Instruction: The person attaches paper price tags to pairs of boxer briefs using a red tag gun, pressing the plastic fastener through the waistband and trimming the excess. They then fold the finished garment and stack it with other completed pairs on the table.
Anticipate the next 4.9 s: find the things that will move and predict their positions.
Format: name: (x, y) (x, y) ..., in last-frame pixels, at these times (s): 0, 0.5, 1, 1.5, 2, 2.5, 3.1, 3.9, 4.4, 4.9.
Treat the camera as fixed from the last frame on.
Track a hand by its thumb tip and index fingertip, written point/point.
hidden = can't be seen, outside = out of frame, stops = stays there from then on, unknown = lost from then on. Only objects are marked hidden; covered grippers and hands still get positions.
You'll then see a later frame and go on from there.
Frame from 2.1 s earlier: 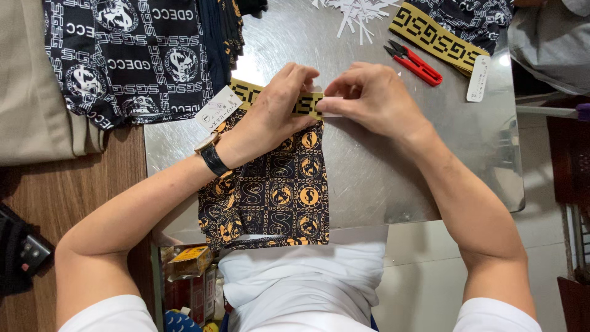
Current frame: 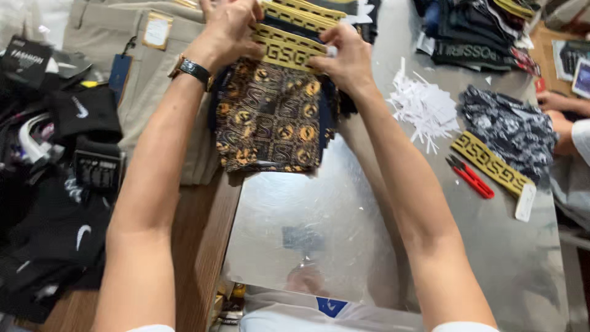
black and gold patterned boxer briefs: (272, 106) (283, 136) stops
black and white patterned boxer briefs with gold waistband: (505, 138) (505, 138) (520, 154) (515, 150) (517, 143) outside (401, 320) outside (432, 287) (426, 262)
right hand: (294, 56)/(313, 29) (493, 133)/(497, 128) (448, 158)/(460, 147) (462, 159)/(470, 145) (494, 140)/(493, 128) outside (413, 260)/(416, 236) (458, 315)/(469, 282) (473, 280)/(502, 254) (494, 252)/(513, 250)

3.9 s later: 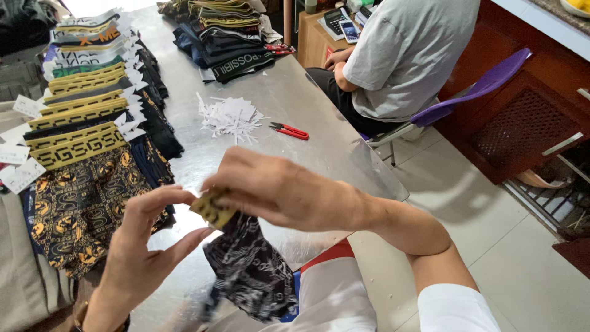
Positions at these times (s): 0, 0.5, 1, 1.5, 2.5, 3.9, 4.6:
black and white patterned boxer briefs with gold waistband: (247, 258) (246, 209) (243, 198) (250, 195) (256, 208) (209, 234) (182, 220)
left hand: (207, 233)/(180, 192) (203, 225)/(178, 212) (210, 210)/(191, 209) (211, 206)/(207, 201) (202, 233)/(199, 224) (150, 183)/(150, 176) (125, 172)/(132, 169)
right hand: (222, 208)/(205, 183) (243, 183)/(239, 156) (271, 160)/(271, 151) (277, 162)/(280, 154) (284, 180)/(284, 173) (223, 91)/(232, 86) (213, 89)/(216, 91)

